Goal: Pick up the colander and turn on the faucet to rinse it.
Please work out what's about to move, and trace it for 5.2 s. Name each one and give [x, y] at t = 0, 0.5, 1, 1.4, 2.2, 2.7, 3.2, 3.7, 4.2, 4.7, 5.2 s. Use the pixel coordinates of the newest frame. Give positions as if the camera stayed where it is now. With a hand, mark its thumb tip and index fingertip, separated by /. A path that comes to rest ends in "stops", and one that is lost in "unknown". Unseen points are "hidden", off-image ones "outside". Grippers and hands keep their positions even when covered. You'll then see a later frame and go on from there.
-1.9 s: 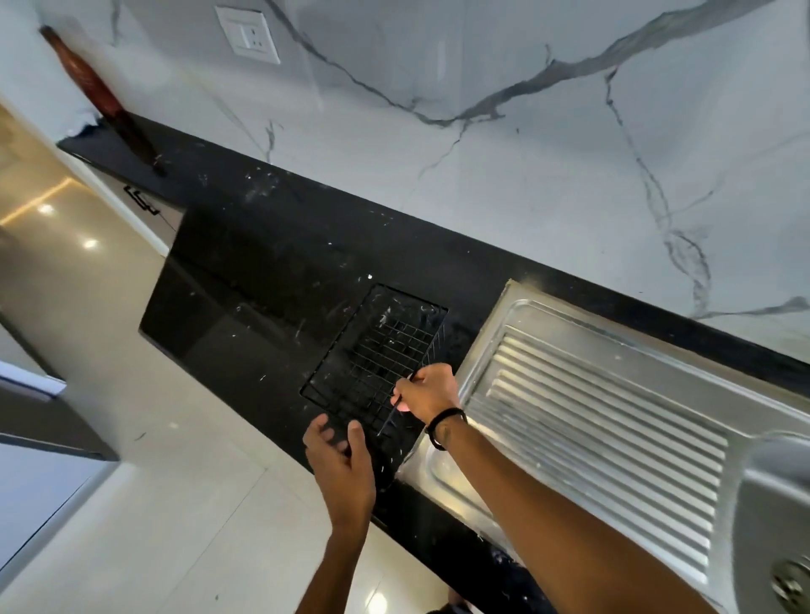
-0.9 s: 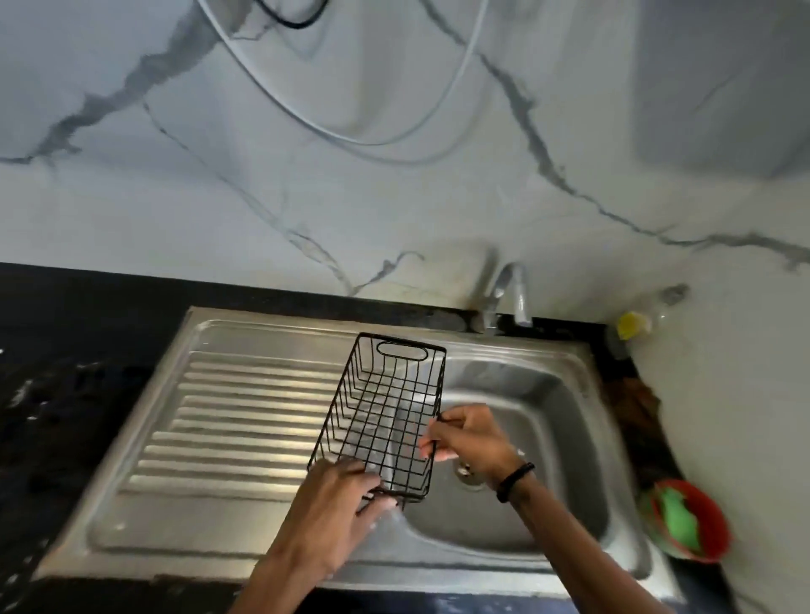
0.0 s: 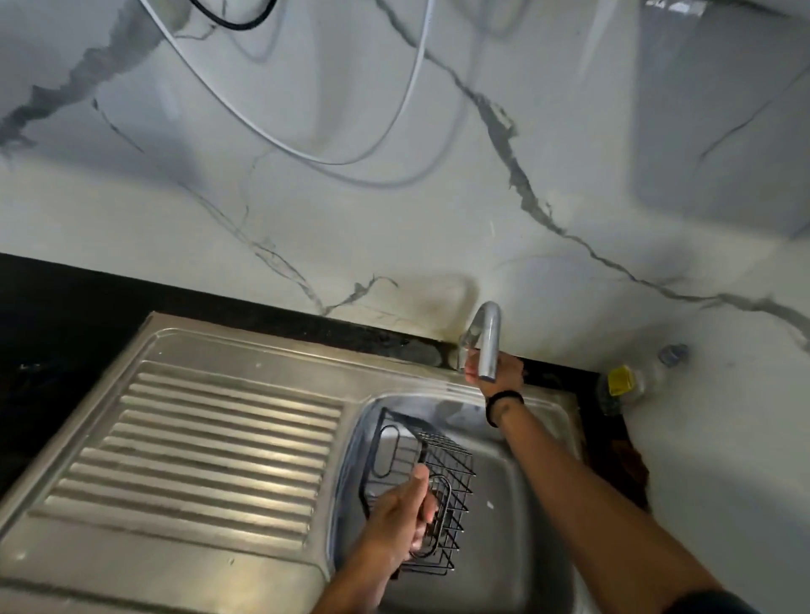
black wire basket (colander): [420, 491] [426, 488] [416, 493] [423, 473] [419, 450] [419, 447] [434, 450] [469, 446] [488, 460] [509, 479] [453, 449]
chrome faucet handle: [470, 361] [454, 353] [451, 366] stops
left hand: [426, 458]/[426, 515] [407, 450]/[430, 490] [390, 447]/[421, 467] [379, 426]/[415, 453] [345, 422]/[375, 443] [349, 421]/[365, 470] [348, 415]/[376, 441] [426, 394]/[417, 416] [496, 402]/[473, 398] [465, 399]/[452, 433] [399, 412]/[391, 398]
right hand: [469, 371]/[471, 370] [450, 368]/[444, 373] [453, 390]/[446, 400] [459, 383]/[444, 386] [437, 364]/[467, 356] [466, 416]/[487, 393] [488, 368]/[496, 403] [494, 368]/[515, 405] [527, 397]/[539, 446] [595, 441]/[595, 492] [514, 450]/[508, 436]

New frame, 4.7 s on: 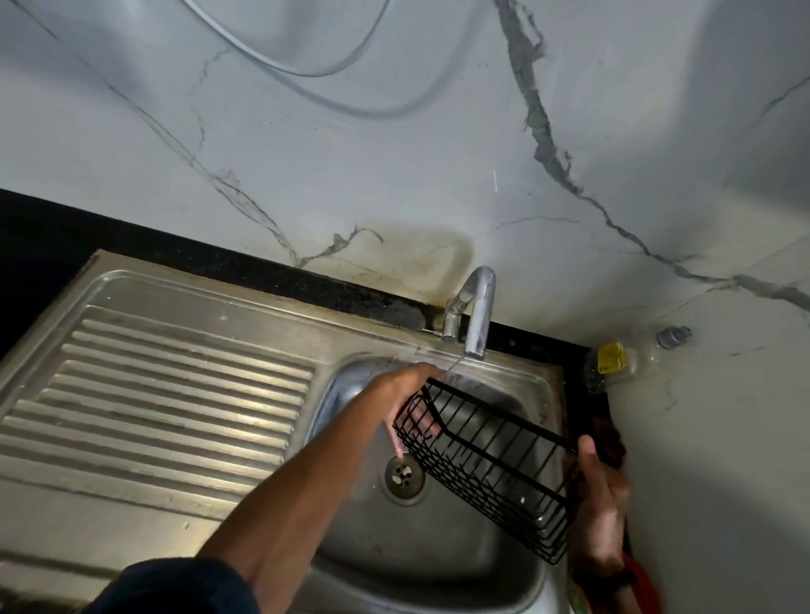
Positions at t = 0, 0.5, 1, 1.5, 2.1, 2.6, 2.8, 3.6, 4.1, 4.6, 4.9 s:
black wire basket (colander): [487, 462] [431, 425] [414, 415] [429, 431] [428, 419] [431, 422] [425, 417] [450, 397] [390, 438] [392, 451] [416, 454]
left hand: [447, 370]/[430, 403] [374, 383]/[368, 365] [354, 396]/[355, 390] [371, 385]/[375, 384] [370, 379]/[374, 371] [364, 381]/[375, 380] [356, 381]/[372, 388] [376, 360]/[391, 362] [365, 393]/[327, 401] [371, 426]/[321, 435] [386, 426]/[349, 438]
right hand: [587, 432]/[580, 486] [495, 429]/[490, 413] [496, 371]/[478, 377] [438, 382]/[421, 380] [452, 386]/[436, 381] [448, 377]/[429, 379] [458, 358]/[446, 355] [377, 484]/[385, 442] [432, 399]/[429, 415] [450, 375]/[432, 380] [454, 366]/[437, 372]

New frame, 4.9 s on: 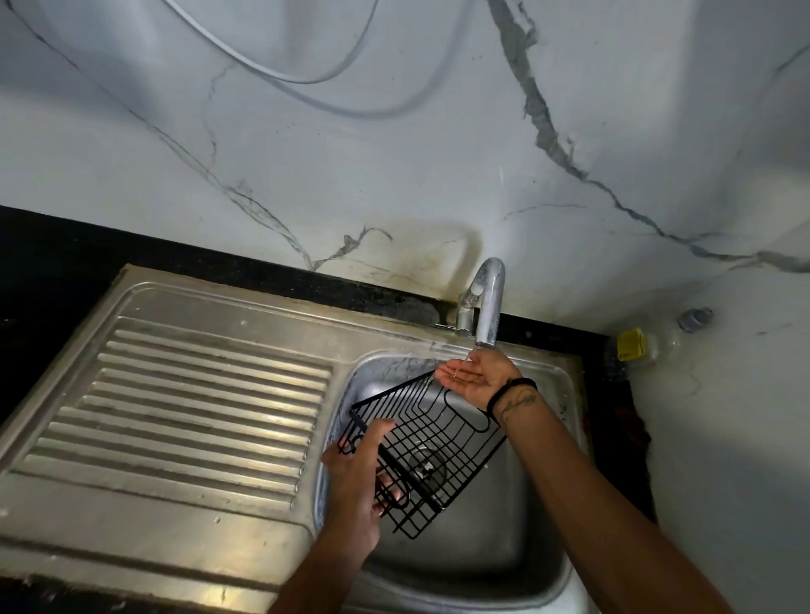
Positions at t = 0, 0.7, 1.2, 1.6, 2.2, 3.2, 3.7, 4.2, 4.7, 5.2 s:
black wire basket (colander): [433, 446] [448, 437] [424, 415] [456, 412] [422, 372] [402, 431] [448, 397] [439, 390] [435, 402] [440, 433]
left hand: [401, 418]/[367, 432] [424, 414]/[389, 403] [379, 395]/[353, 367] [390, 376]/[388, 364] [373, 356]/[361, 348] [357, 411]/[363, 420] [396, 369]/[386, 375] [421, 384]/[405, 382] [421, 418]/[383, 382] [440, 472]/[406, 410]
right hand: [468, 359]/[452, 365] [460, 360]/[453, 368] [476, 345]/[458, 345] [429, 367]/[408, 375] [358, 421]/[344, 398] [450, 385]/[454, 395] [467, 389]/[458, 373] [460, 377]/[475, 357] [450, 366]/[456, 374] [449, 398]/[462, 425]

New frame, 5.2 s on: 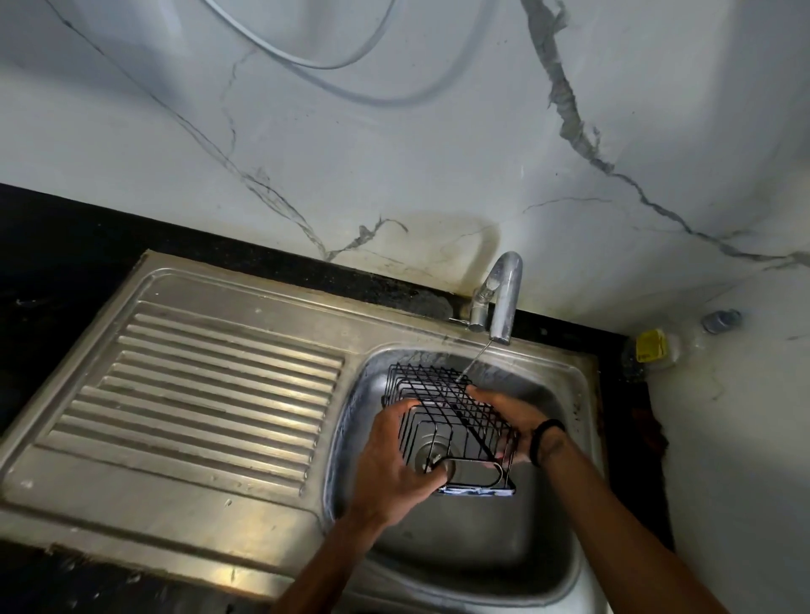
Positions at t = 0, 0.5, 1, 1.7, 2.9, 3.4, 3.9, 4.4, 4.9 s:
black wire basket (colander): [451, 428] [472, 452] [483, 420] [465, 416] [426, 422] [448, 440] [452, 424] [462, 418] [424, 436]
left hand: [449, 467]/[417, 403] [462, 446]/[426, 402] [441, 351]/[437, 375] [446, 323]/[435, 357] [379, 379]/[380, 432] [403, 431]/[404, 490] [415, 336]/[461, 365] [399, 356]/[444, 382] [337, 401]/[363, 438]
right hand: [460, 393]/[472, 420] [479, 415]/[493, 416] [485, 463]/[524, 380] [459, 435]/[454, 340] [461, 318]/[474, 349] [453, 340]/[459, 344] [432, 420]/[433, 400] [519, 362]/[508, 369] [475, 358]/[477, 383]

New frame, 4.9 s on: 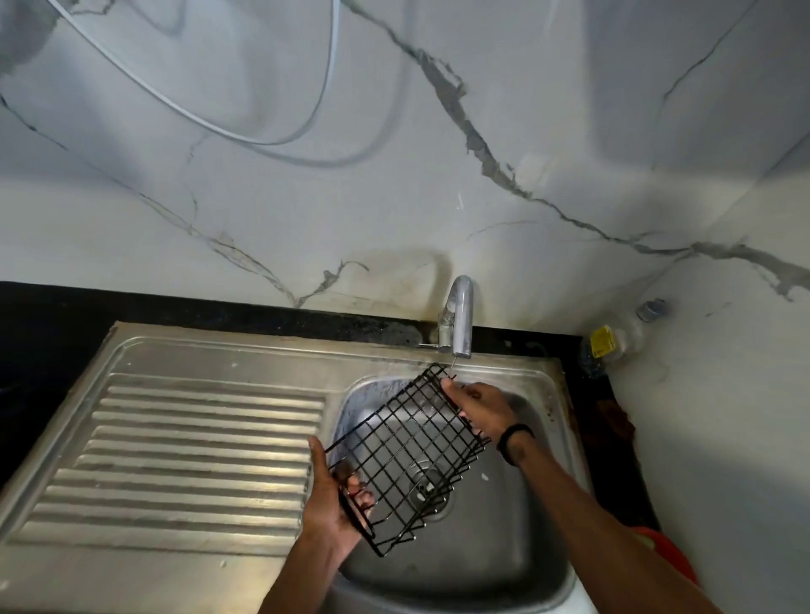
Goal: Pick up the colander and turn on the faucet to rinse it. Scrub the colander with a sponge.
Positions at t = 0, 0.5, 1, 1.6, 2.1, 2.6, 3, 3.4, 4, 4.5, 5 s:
black wire basket (colander): [409, 458] [472, 441] [482, 458] [475, 480] [461, 506] [475, 542] [477, 554] [441, 525] [441, 530] [429, 509] [435, 503]
green sponge: [646, 559] [646, 559] [646, 559] [646, 559] [644, 561] [641, 562] [586, 502] [525, 458] [556, 497] [508, 445] [466, 434]
left hand: [322, 439]/[351, 471] [419, 374]/[424, 380] [434, 359]/[437, 351] [487, 408]/[484, 404] [470, 434]/[450, 476] [468, 463]/[443, 522] [473, 489]/[456, 558] [471, 477]/[430, 496] [449, 462]/[447, 470] [405, 458]/[397, 477] [386, 476]/[391, 477]
right hand: [445, 376]/[452, 399] [495, 456]/[520, 433] [490, 469]/[518, 444] [478, 499]/[489, 455] [601, 514]/[600, 498] [627, 567]/[630, 550] [589, 513]/[597, 508] [522, 487]/[528, 448] [549, 503]/[566, 489] [503, 455]/[510, 421] [473, 458]/[461, 415]

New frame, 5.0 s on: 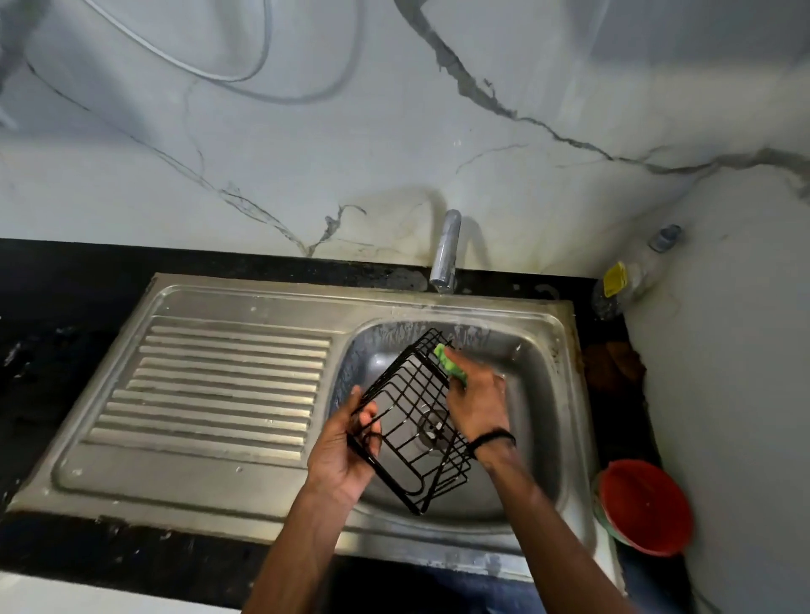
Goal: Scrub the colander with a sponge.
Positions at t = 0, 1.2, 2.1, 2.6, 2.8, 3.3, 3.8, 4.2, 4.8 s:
black wire basket (colander): [413, 420] [430, 396] [404, 391] [407, 408] [397, 398] [400, 408] [383, 394] [379, 389] [391, 399]
green sponge: [448, 362] [416, 370] [405, 434] [436, 344] [421, 440] [448, 336] [444, 393] [444, 366] [438, 403]
left hand: [367, 394]/[371, 396] [381, 408]/[396, 414] [353, 405]/[368, 402] [350, 412]/[365, 419] [346, 413]/[358, 419] [347, 416]/[358, 423] [317, 407]/[331, 407] [322, 400]/[333, 400] [351, 397]/[367, 386]
right hand: [455, 385]/[446, 345] [442, 404]/[413, 354] [416, 445]/[400, 411] [422, 357]/[422, 342] [414, 448]/[403, 402] [455, 343]/[448, 319] [442, 364]/[441, 372] [435, 364]/[437, 359] [436, 423]/[429, 394]

